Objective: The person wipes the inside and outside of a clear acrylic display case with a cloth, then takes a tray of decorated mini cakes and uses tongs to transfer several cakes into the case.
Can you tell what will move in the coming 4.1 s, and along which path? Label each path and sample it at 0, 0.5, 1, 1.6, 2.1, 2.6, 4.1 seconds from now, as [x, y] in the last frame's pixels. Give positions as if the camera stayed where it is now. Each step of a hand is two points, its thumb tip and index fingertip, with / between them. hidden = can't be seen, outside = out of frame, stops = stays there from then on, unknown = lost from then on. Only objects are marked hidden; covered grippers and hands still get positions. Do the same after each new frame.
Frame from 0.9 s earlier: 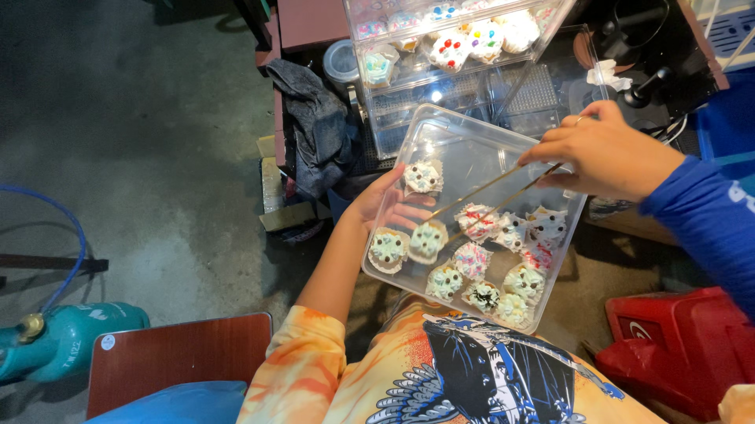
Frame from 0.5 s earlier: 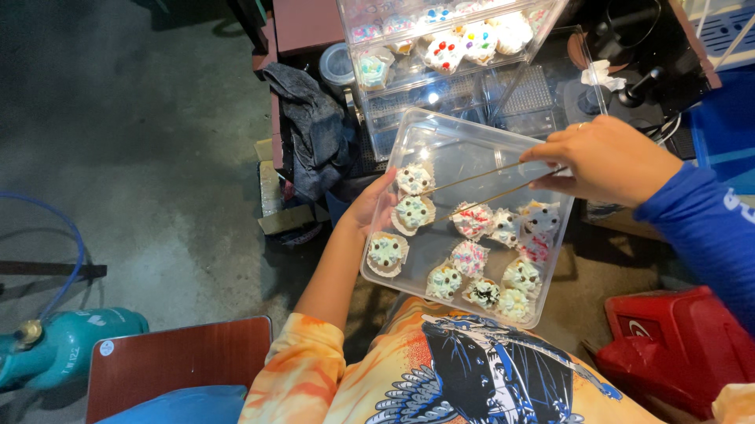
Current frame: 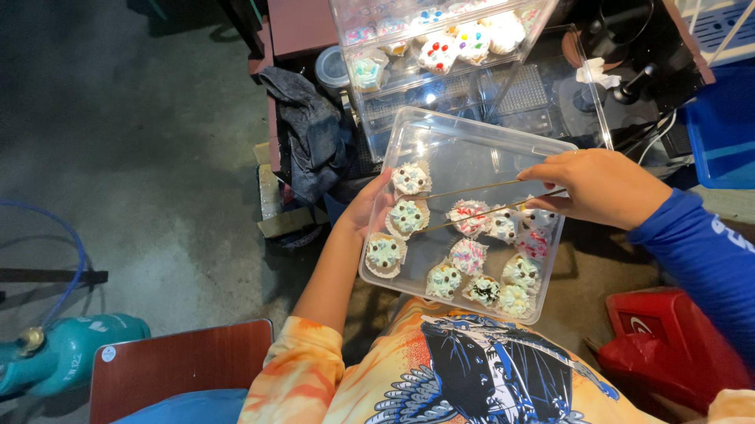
metal tongs: [495, 198] [498, 196] [502, 106] [473, 101] [470, 108] [466, 106] [496, 169]
pale green frosted mini cake: [407, 218] [410, 212] [415, 78] [406, 68] [407, 67] [404, 62] [398, 59]
white mini cake with chocolate chips: [410, 179] [404, 177] [403, 176] [405, 174] [404, 173] [406, 176] [411, 162]
right hand: [530, 206]/[521, 177] [542, 207]/[537, 176] [539, 138]/[551, 111] [502, 132]/[518, 110] [496, 143]/[515, 123] [494, 143]/[512, 128] [535, 188]/[535, 162]

